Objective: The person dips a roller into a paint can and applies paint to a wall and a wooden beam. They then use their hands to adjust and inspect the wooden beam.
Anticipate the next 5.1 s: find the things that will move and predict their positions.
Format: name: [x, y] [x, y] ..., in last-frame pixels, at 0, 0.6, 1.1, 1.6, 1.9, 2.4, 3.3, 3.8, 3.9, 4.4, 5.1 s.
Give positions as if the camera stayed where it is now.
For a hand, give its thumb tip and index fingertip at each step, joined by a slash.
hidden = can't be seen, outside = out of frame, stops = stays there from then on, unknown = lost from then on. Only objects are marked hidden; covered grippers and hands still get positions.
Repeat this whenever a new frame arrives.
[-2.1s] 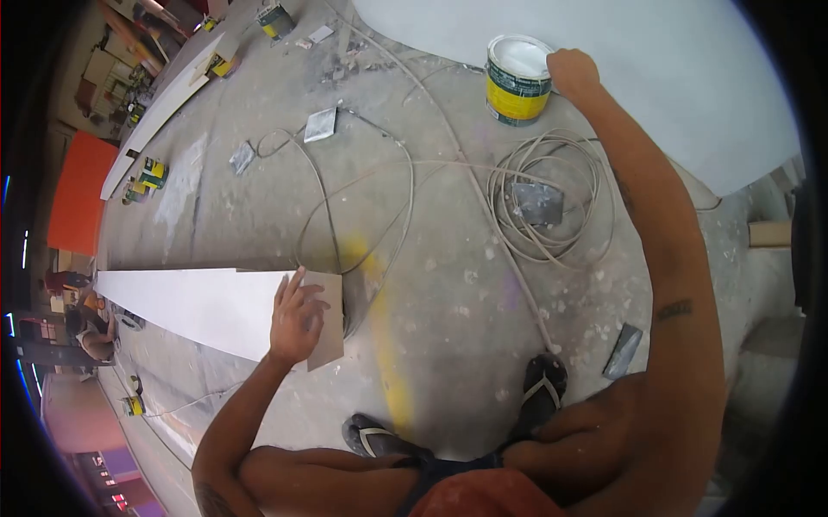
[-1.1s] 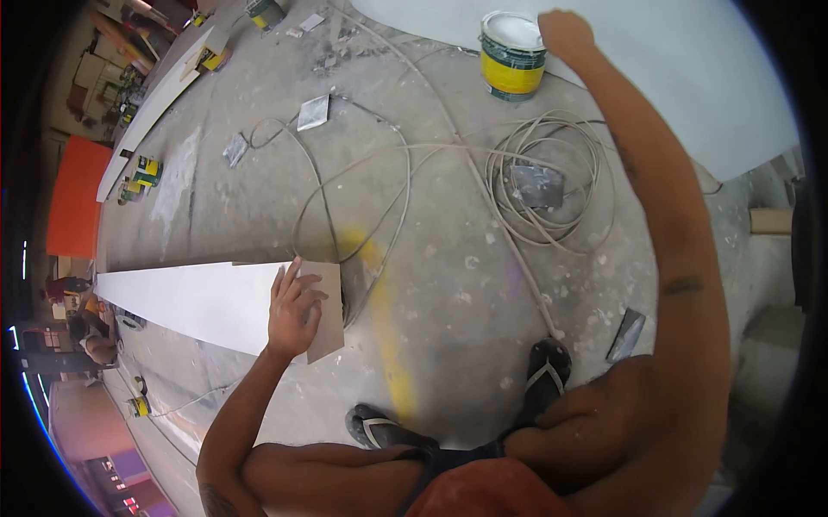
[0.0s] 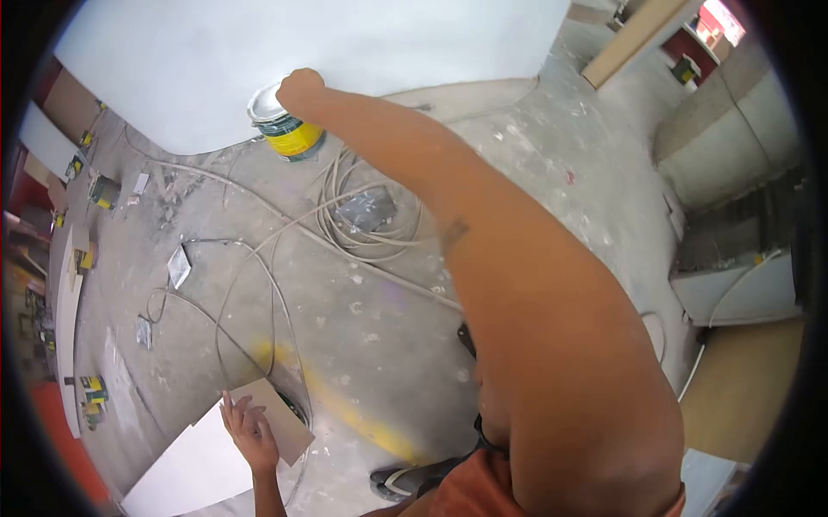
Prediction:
small paint roller with red and yellow handle: hidden hidden hidden hidden [281, 95] [289, 92] [462, 22] outside outside outside [585, 20]
right hand: [293, 102]/[293, 100] [298, 98]/[300, 95] [279, 87]/[282, 90] [293, 90]/[294, 91] [294, 91]/[297, 91] [302, 88]/[305, 85] [471, 53]/[468, 71] outside outside/[582, 8] outside [591, 43]/[583, 53]

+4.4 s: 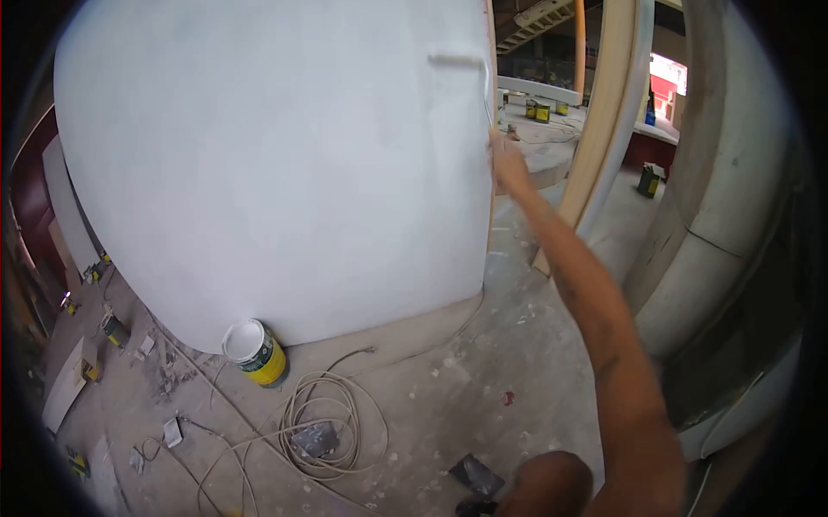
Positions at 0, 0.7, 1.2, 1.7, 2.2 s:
small paint roller with red and yellow handle: [486, 101] [502, 233] outside [494, 24] outside
left hand: outside/[201, 509] outside/[189, 514] [212, 481]/[188, 470] [169, 481]/[147, 467] [184, 484]/[162, 473]
right hand: [492, 133]/[489, 151] [509, 261]/[506, 271] [495, 27]/[495, 51] [498, 56]/[498, 72] outside

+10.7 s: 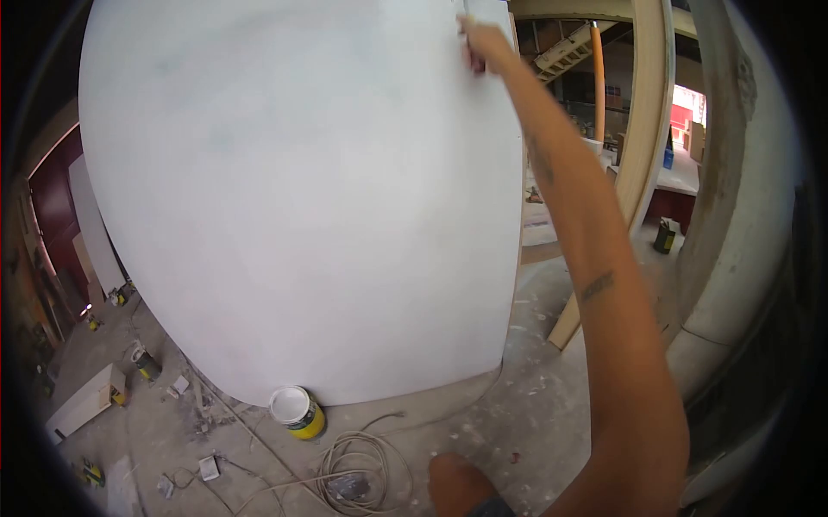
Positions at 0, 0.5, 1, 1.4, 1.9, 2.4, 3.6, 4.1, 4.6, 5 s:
small paint roller with red and yellow handle: hidden [493, 273] [529, 129] [510, 347] [510, 215] [510, 352] [532, 292] [334, 516] outside outside

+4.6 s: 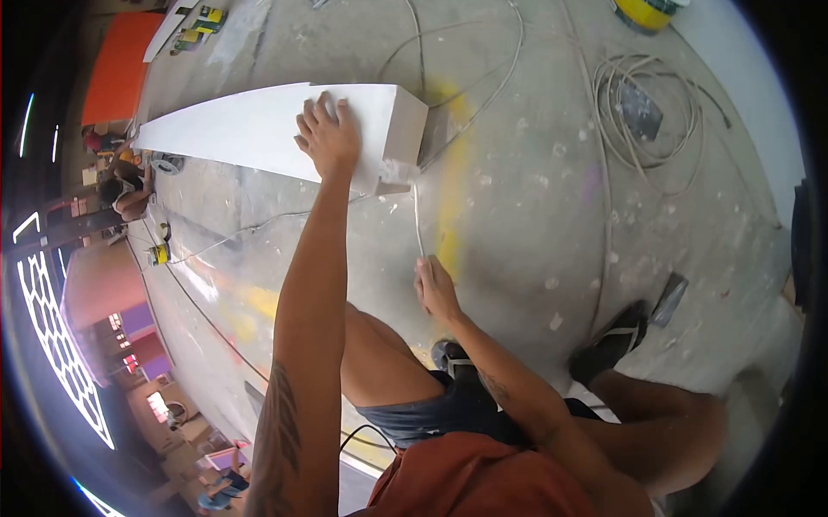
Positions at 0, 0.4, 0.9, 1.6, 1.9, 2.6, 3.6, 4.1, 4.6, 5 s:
small paint roller with red and yellow handle: [418, 222] [413, 220] [415, 219] [419, 210] [417, 236] [436, 159] [423, 173] [419, 234] [422, 153] [421, 144]
right hand: [426, 255]/[422, 273] [412, 251]/[411, 264] [415, 254]/[414, 270] [417, 243]/[415, 257] [417, 271]/[416, 285] [433, 198]/[432, 217] [418, 218]/[418, 233] [415, 272]/[420, 281] [414, 203]/[413, 218] [413, 193]/[412, 209]

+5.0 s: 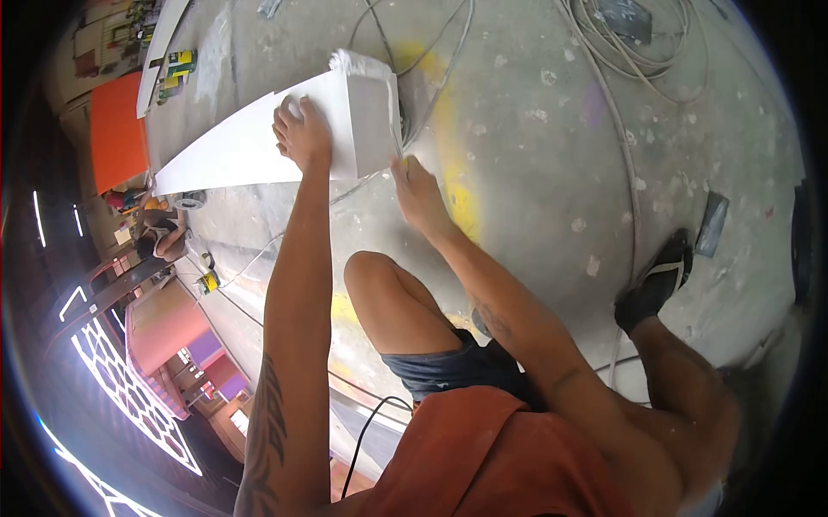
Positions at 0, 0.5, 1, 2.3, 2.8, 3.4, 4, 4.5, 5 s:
small paint roller with red and yellow handle: [391, 114] [408, 209] [405, 189] [411, 195] [392, 182] [413, 191] [394, 185] [396, 185] [411, 219]
right hand: [395, 165]/[403, 181] [416, 248]/[424, 253] [414, 227]/[425, 234] [394, 248]/[381, 254] [368, 195]/[360, 208] [392, 205]/[378, 219] [374, 203]/[363, 217] [385, 222]/[380, 239] [412, 257]/[411, 278]

